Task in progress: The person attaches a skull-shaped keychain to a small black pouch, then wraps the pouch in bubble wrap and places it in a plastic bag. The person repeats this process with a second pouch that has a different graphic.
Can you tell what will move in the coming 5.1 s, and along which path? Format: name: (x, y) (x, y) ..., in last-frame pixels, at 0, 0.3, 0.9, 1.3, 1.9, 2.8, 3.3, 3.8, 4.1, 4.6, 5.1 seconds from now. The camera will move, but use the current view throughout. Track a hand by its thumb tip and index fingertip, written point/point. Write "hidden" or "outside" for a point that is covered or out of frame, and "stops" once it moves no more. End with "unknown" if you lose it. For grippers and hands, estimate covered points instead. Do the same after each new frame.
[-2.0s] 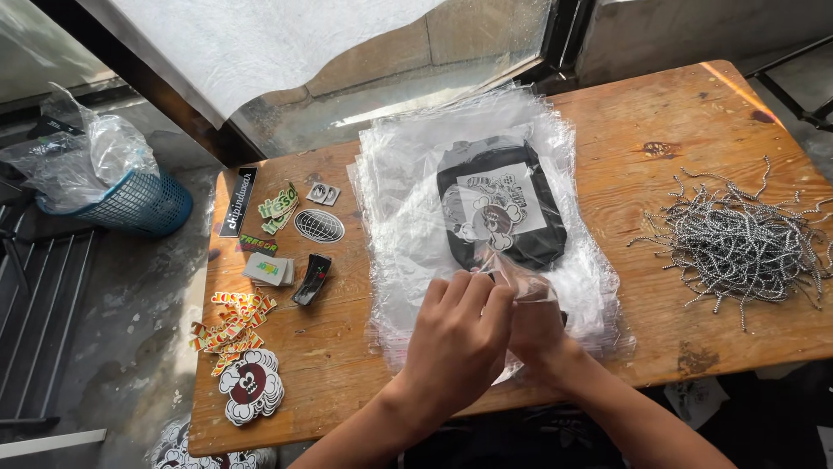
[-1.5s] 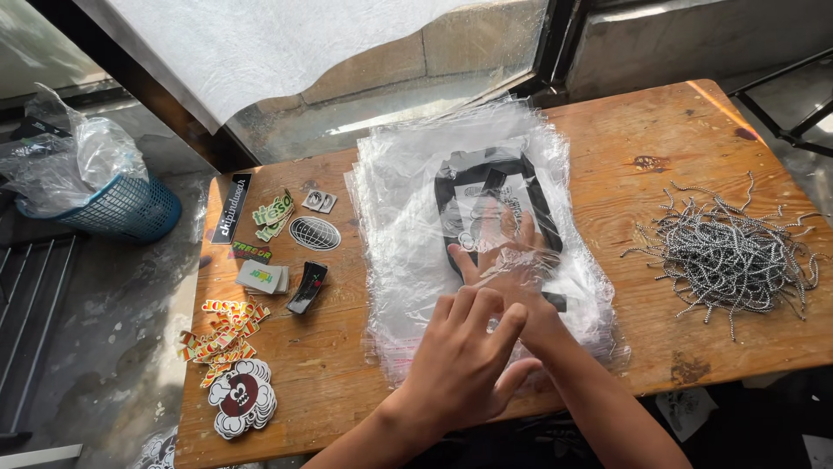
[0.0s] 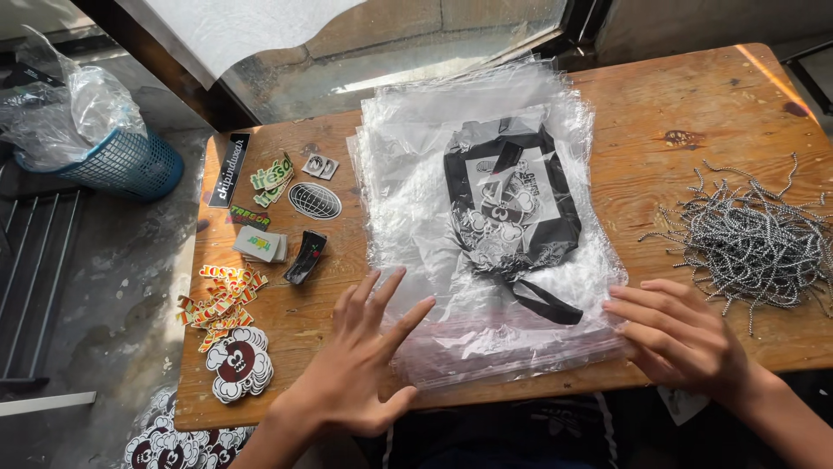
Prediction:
black pouch with white patch: (512, 199) (512, 199) (512, 199) (507, 199) (497, 198) (544, 130) (310, 328) outside outside outside hidden
clear plastic bag: (495, 237) (495, 237) (493, 226) (488, 197) (482, 190) (531, 112) (319, 298) outside outside outside hidden
left hand: (421, 386)/(426, 293) (422, 361)/(452, 311) (417, 335)/(439, 302) (409, 250)/(421, 279) (462, 292)/(482, 244) (419, 190)/(383, 136) (255, 377)/(222, 345) outside outside outside (487, 445)/(489, 444)
right hand: (623, 337)/(624, 330) (619, 314)/(615, 286) (617, 309)/(568, 289) (587, 213)/(576, 245) (555, 202)/(559, 228) (582, 149)/(606, 143) (460, 270)/(439, 239) outside outside outside/(292, 454) (548, 427)/(544, 421)

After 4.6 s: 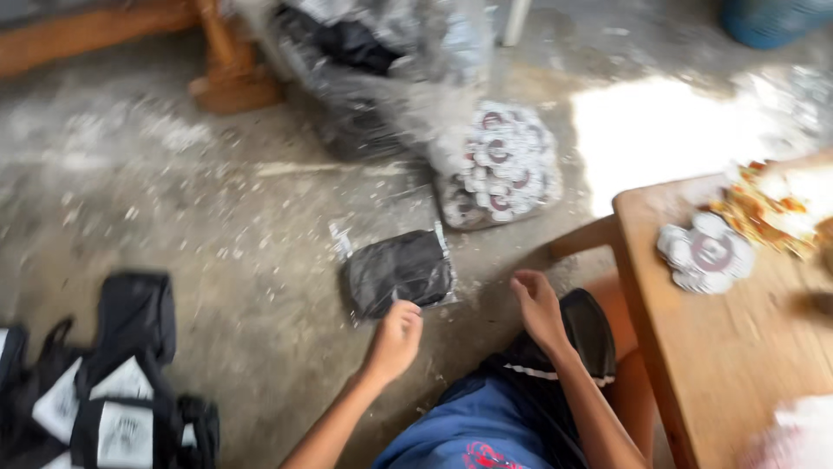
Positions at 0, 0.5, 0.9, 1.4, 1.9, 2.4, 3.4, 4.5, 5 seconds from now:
left hand: (408, 314)/(410, 308) outside outside outside outside outside outside outside outside
right hand: (515, 281)/(521, 275) outside outside outside outside outside outside outside outside

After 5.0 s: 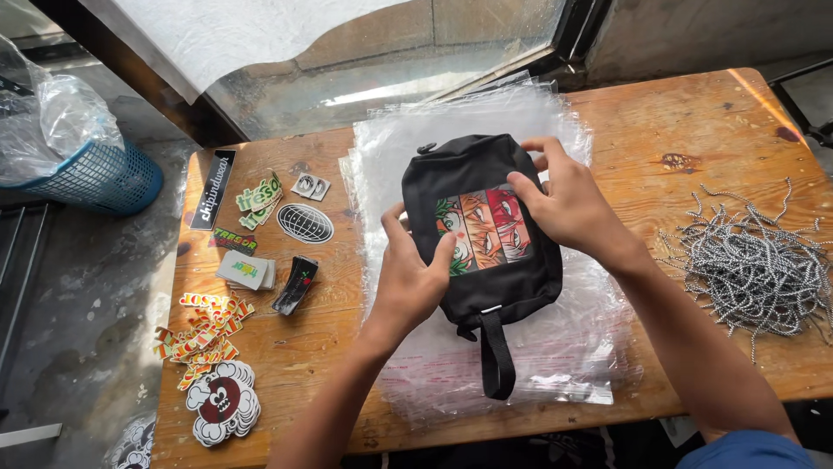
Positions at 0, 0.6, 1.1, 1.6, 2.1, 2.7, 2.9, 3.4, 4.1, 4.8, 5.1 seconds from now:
skull-and-crossbones tag: (221, 400) (221, 400) (221, 400) (221, 400) (221, 400) (223, 407) (216, 399) (429, 231) (477, 272) stops
silver ball chain: hidden (714, 190) (730, 153) (393, 202) hidden hidden hidden hidden (486, 232) (501, 254) (498, 249)
left hand: (443, 236)/(423, 209) (489, 284)/(495, 258) (490, 282)/(494, 259) (506, 448)/(555, 402) (432, 423)/(462, 378) (402, 427)/(427, 387) (401, 434)/(427, 395) (477, 417)/(483, 408) (479, 273)/(480, 279) (482, 277)/(464, 291) (483, 277)/(467, 291)
right hand: (519, 170)/(529, 144) (729, 175)/(729, 172) (748, 135)/(746, 135) (410, 207)/(398, 215) (249, 422)/(222, 375) (258, 435)/(229, 370) (251, 435)/(219, 363) (441, 295)/(438, 196) (524, 247)/(498, 229) (515, 259)/(514, 251) (512, 250)/(505, 243)

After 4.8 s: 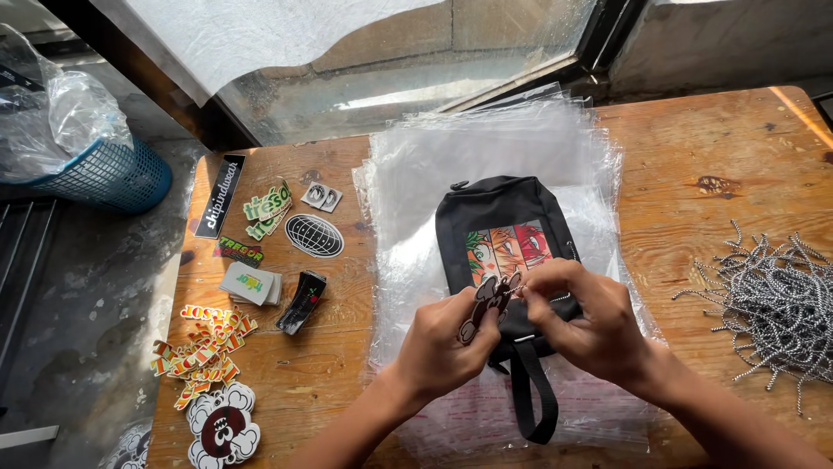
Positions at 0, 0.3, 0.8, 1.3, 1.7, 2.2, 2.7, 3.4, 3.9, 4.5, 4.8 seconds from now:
skull-and-crossbones tag: (488, 306) (485, 309) (485, 314) (485, 317) (489, 316) (503, 307) (515, 304) (527, 289) (516, 278) (506, 297) (505, 298)
silver ball chain: (515, 289) (513, 284) (507, 293) (504, 299) (507, 299) (524, 293) (565, 287) (561, 261) (546, 279) (529, 302) (521, 314)
left hand: (493, 312)/(473, 327) (494, 313)/(476, 327) (495, 317)/(479, 331) (495, 319)/(477, 333) (491, 316)/(491, 320) (482, 311)/(491, 304) (487, 313)/(496, 308) (457, 295)/(438, 251) (477, 385)/(535, 355) (501, 330)/(475, 349) (501, 332)/(495, 361)
right hand: (530, 296)/(529, 287) (527, 286)/(520, 278) (516, 299)/(520, 289) (511, 300)/(513, 293) (513, 300)/(527, 296) (528, 291)/(519, 294) (587, 257)/(594, 258) (575, 236)/(582, 249) (555, 263)/(547, 272) (524, 346)/(540, 321) (519, 341)/(530, 332)

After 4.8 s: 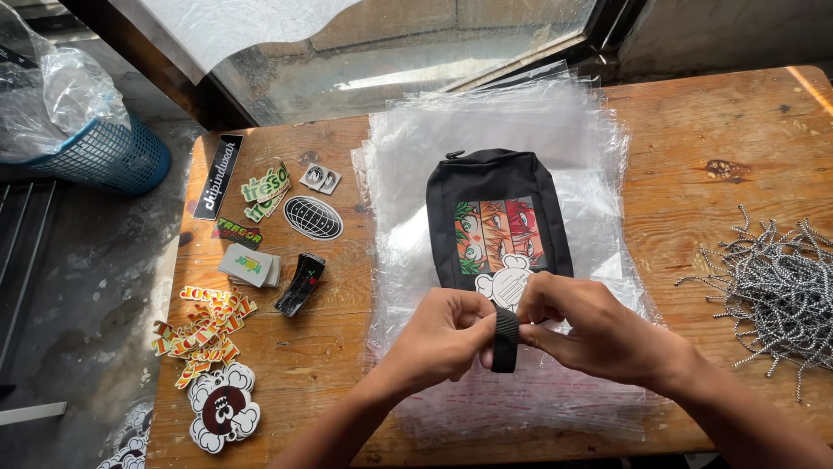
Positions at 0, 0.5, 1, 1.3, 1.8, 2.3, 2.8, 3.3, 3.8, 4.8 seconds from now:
skull-and-crossbones tag: (508, 285) (511, 286) (510, 281) (514, 285) (523, 290) (525, 286) (525, 292) (541, 310) (538, 307) (533, 305)
silver ball chain: (523, 302) (508, 322) (522, 323) (530, 324) (546, 326) (517, 308) (514, 303) (510, 294) (503, 301) (514, 319)
left hand: (502, 319)/(496, 348) (493, 311)/(504, 331) (497, 325)/(498, 331) (496, 320)/(480, 340) (500, 298)/(491, 316) (510, 304)/(498, 300) (510, 303)/(503, 303) (505, 302)/(501, 305) (505, 303)/(501, 306) (508, 309)/(511, 307)
right hand: (520, 328)/(532, 319) (520, 317)/(531, 310) (520, 326)/(530, 324) (518, 329)/(530, 324) (544, 308)/(545, 322) (531, 314)/(513, 308) (530, 304)/(515, 300) (513, 299)/(506, 290) (509, 300)/(502, 291) (515, 323)/(525, 318)

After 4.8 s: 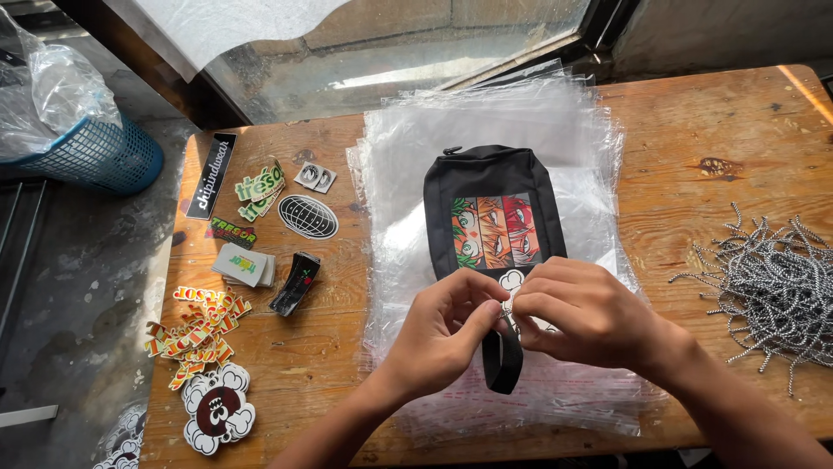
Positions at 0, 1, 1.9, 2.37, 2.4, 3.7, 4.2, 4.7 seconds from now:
silver ball chain: (509, 317) (502, 333) (502, 320) stops
left hand: (502, 307)/(505, 304) (491, 318)/(483, 331) (506, 311)/(506, 311) (493, 305)/(491, 315) (493, 306)/(491, 316) (496, 309)/(491, 324) (489, 309)/(489, 316) (495, 300)/(491, 315)
right hand: (509, 320)/(519, 315) (509, 331)/(526, 330) (511, 306)/(527, 322) (501, 307)/(505, 303) (501, 308)/(504, 308) (498, 306)/(509, 311) (500, 309)/(511, 306) (502, 307)/(502, 301)

